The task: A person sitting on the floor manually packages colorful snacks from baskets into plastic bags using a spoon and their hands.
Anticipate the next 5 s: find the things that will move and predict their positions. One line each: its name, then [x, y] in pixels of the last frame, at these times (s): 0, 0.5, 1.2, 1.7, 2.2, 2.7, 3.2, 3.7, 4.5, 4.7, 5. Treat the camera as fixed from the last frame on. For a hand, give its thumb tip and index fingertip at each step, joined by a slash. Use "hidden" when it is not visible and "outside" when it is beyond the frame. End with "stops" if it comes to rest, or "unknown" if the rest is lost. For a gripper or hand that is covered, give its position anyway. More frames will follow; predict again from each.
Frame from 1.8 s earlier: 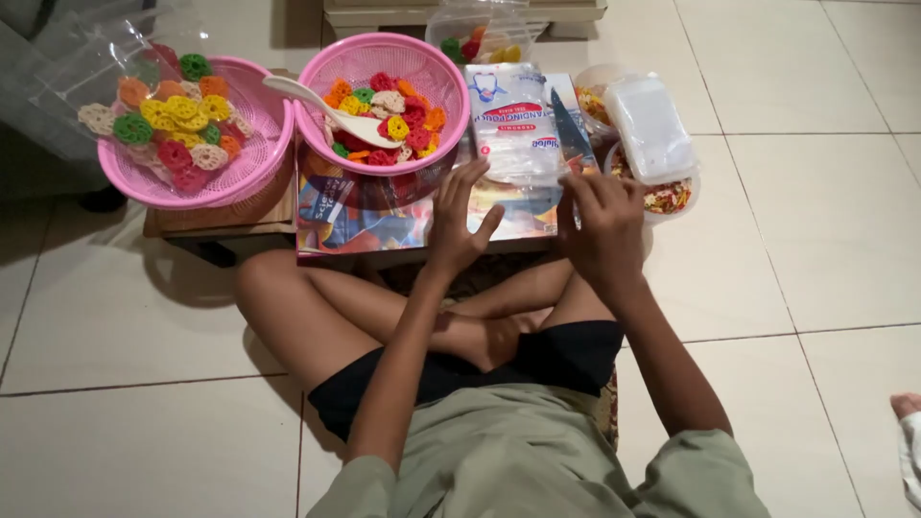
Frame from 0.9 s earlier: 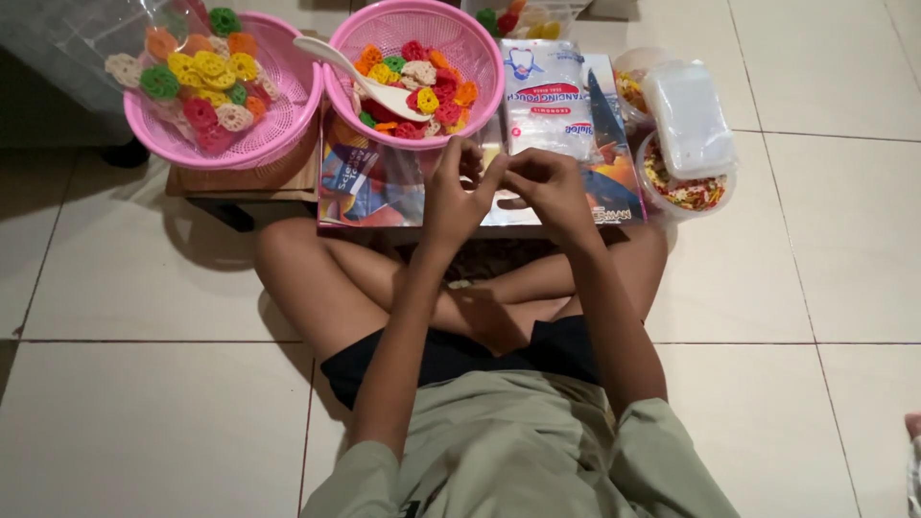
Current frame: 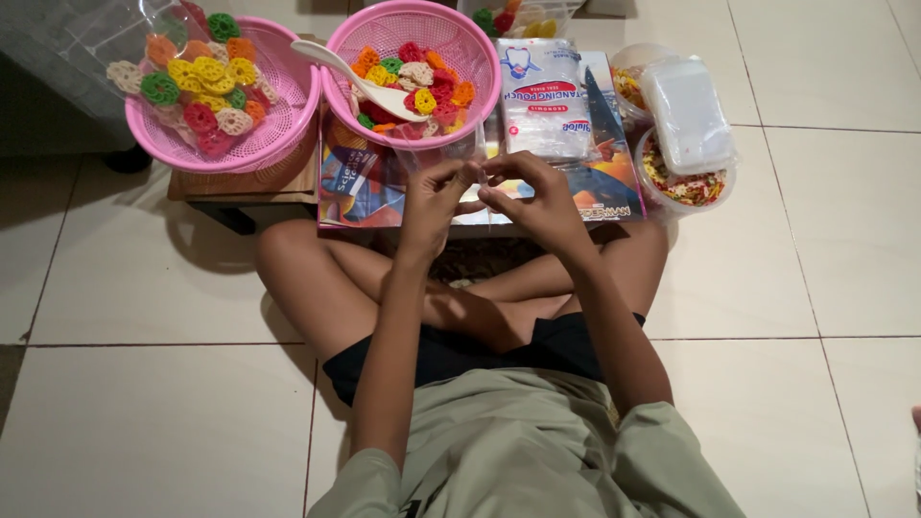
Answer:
clear plastic zip pouch: [458, 173] [459, 172] [451, 165] [449, 159] [449, 170] [466, 153] [455, 157] [483, 202] [455, 175] [451, 177] [465, 191]
left hand: [475, 161]/[484, 167] [486, 161]/[489, 164] [396, 172]/[368, 167] [447, 181]/[444, 181] [485, 206]/[475, 179] [469, 187]/[473, 175] [469, 191]/[469, 192] [484, 229]/[485, 231] [498, 200]/[479, 219] [462, 176]/[456, 185] [400, 162]/[410, 148]
right hand: [483, 192]/[487, 167] [490, 185]/[488, 162] [549, 155]/[538, 148] [464, 192]/[478, 160] [475, 185]/[474, 165] [469, 213]/[473, 172] [478, 198]/[469, 182] [495, 241]/[491, 230] [507, 200]/[489, 154] [513, 175]/[498, 157] [525, 176]/[519, 156]

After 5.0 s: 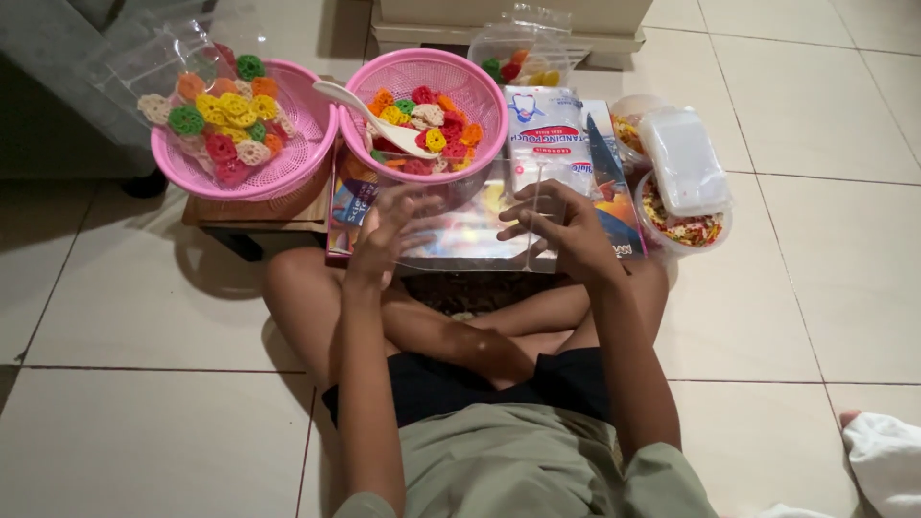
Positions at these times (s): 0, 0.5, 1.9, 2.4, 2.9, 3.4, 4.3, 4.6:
clear plastic zip pouch: [468, 227] [464, 222] [473, 229] [468, 217] [442, 200] [431, 192] [390, 190] [393, 190]
white plastic spoon: [378, 124] [378, 124] [378, 124] [378, 124] [378, 124] [378, 124] [426, 51] [472, 57]
left hand: [407, 198]/[417, 185] [434, 225]/[369, 173] [488, 247]/[478, 198] [500, 252]/[487, 172] [477, 215]/[469, 155] [452, 211]/[432, 153] [416, 203]/[392, 144] [415, 203]/[387, 144]
right hand: [525, 215]/[519, 196] [524, 213]/[520, 194] [505, 225]/[498, 212] [493, 210]/[485, 191] [481, 186]/[471, 173] [431, 115]/[430, 116] [422, 96]/[425, 73] [480, 88]/[511, 51]

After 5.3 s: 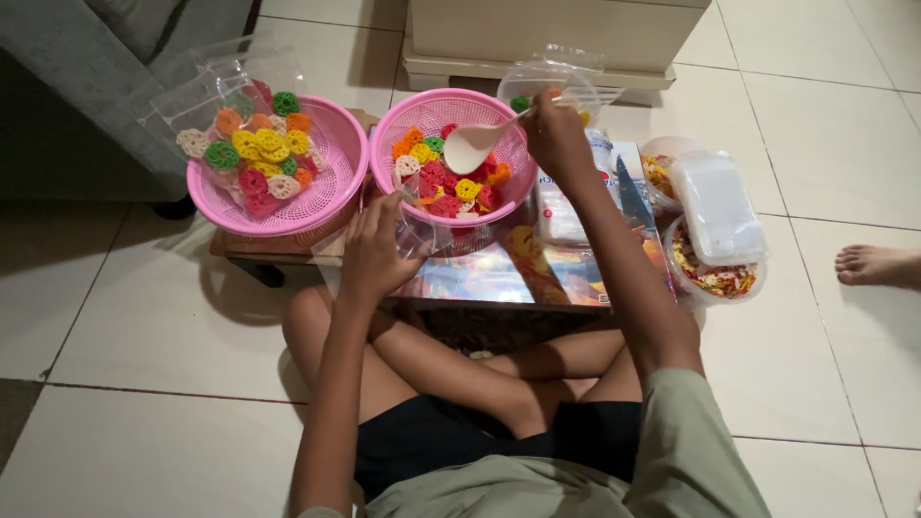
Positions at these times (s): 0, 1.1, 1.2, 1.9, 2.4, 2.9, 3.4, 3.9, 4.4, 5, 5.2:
clear plastic zip pouch: [407, 236] [416, 219] [414, 217] [415, 227] [415, 230] [411, 229] [415, 229] [426, 231] [434, 231] [441, 229] [439, 226]
white plastic spoon: [489, 137] [484, 190] [481, 187] [475, 191] [477, 217] [517, 198] [505, 220] [523, 207] [507, 203] [482, 201] [484, 204]
pink basket of loose colorful snacks: [452, 158] [452, 158] [452, 158] [457, 166] [456, 189] [455, 196] stops
left hand: [425, 243]/[404, 192] [445, 237]/[423, 175] [444, 232]/[420, 173] [448, 243]/[424, 183] [444, 243]/[420, 184] [436, 248]/[413, 187] [434, 258]/[412, 191] [446, 262]/[425, 189] [467, 261]/[450, 180] [468, 255]/[452, 175] [464, 254]/[448, 176]
right hand: [520, 121]/[531, 111] [528, 187]/[509, 171] [526, 185]/[508, 169] [507, 230]/[497, 224] [515, 252]/[508, 249] [549, 188]/[549, 186] [543, 214]/[544, 216] [568, 208]/[563, 211] [559, 196]/[545, 197] [521, 194]/[509, 194] [530, 194]/[514, 196]

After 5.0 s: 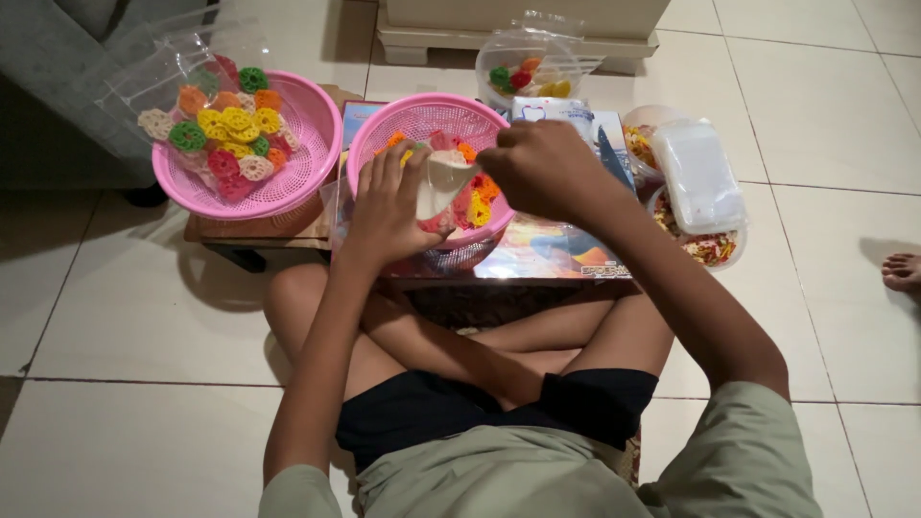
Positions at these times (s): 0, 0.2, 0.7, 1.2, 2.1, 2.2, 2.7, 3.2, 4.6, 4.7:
clear plastic zip pouch: [420, 204] [418, 201] [399, 204] [401, 206] [404, 207] [404, 206] [405, 207] stops
white plastic spoon: [456, 173] [459, 176] [507, 164] [493, 186] [469, 196] [466, 202] [474, 198] [483, 185] [444, 186] [442, 186]
left hand: [449, 230]/[429, 148] [445, 229]/[425, 149] [419, 233]/[393, 156] [420, 233]/[397, 162] [425, 235]/[401, 162] [425, 236]/[405, 162] [427, 235]/[404, 164] [437, 243]/[408, 163] [441, 233]/[409, 154] [441, 233]/[410, 155]
right hand: [498, 165]/[487, 166] [507, 165]/[491, 167] [553, 160]/[545, 159] [532, 177]/[526, 177] [513, 199]/[503, 193] [506, 202]/[499, 198] [518, 196]/[518, 198] [531, 190]/[527, 191] [504, 171]/[495, 175] [507, 171]/[494, 173]

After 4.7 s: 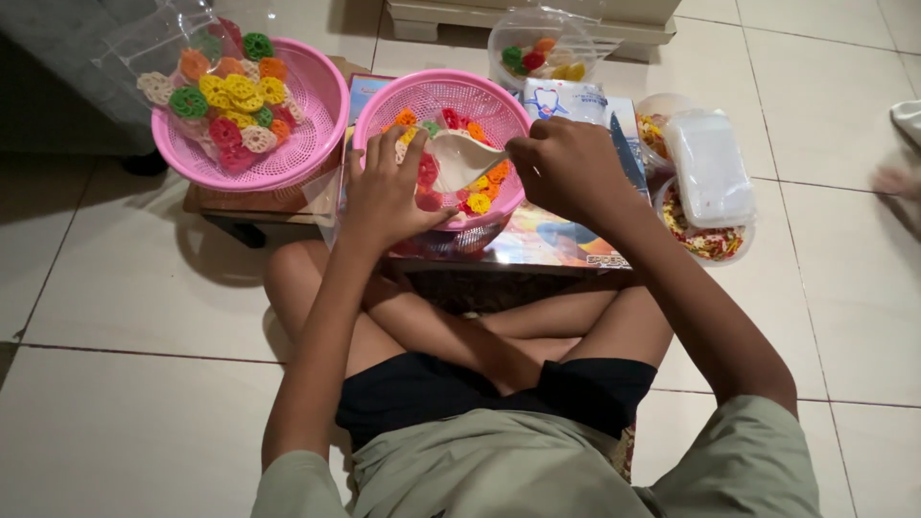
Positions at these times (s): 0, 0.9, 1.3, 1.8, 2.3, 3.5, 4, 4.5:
clear plastic zip pouch: [423, 184] [424, 168] [432, 174] [444, 198] [448, 185] [453, 191] [455, 189] [453, 183]
white plastic spoon: [472, 158] [466, 181] [466, 202] stops
left hand: [452, 215]/[424, 133] [460, 191]/[408, 121] [471, 194]/[409, 114] [437, 180]/[419, 169] [435, 155]/[429, 162] [454, 156]/[449, 149] [463, 163]/[453, 154] [471, 155]/[459, 151]
right hand: [525, 153]/[512, 154] [497, 181]/[498, 161] [473, 137]/[473, 136] [490, 117]/[486, 113] [464, 187]/[465, 178] [474, 168]/[469, 170] [466, 169]/[469, 167] [466, 176]/[465, 178]

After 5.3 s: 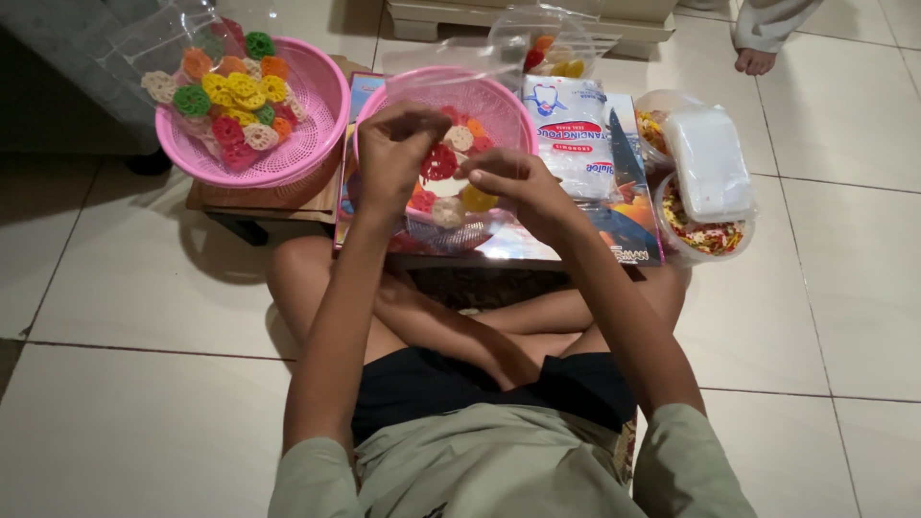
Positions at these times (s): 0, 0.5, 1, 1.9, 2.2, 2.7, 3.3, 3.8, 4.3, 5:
clear plastic zip pouch: [449, 155] [456, 154] [467, 151] [481, 149] [486, 143] [479, 126] [479, 129] [480, 129] [479, 124] [465, 130]
left hand: [456, 123]/[449, 119] [472, 134]/[456, 147] [462, 146]/[465, 151] [453, 135]/[432, 123] [473, 150]/[463, 153] [455, 133]/[453, 126] [450, 137]/[444, 145] [462, 160]/[452, 144] [477, 163]/[469, 136] [493, 186]/[479, 157]
right hand: [471, 179]/[467, 165] [466, 175]/[464, 164] [475, 151]/[471, 150] [479, 155]/[476, 146] [480, 143]/[485, 136] [510, 145]/[503, 135] [504, 147]/[499, 134] [504, 147]/[501, 132] [503, 140]/[500, 132] [492, 159]/[493, 148]

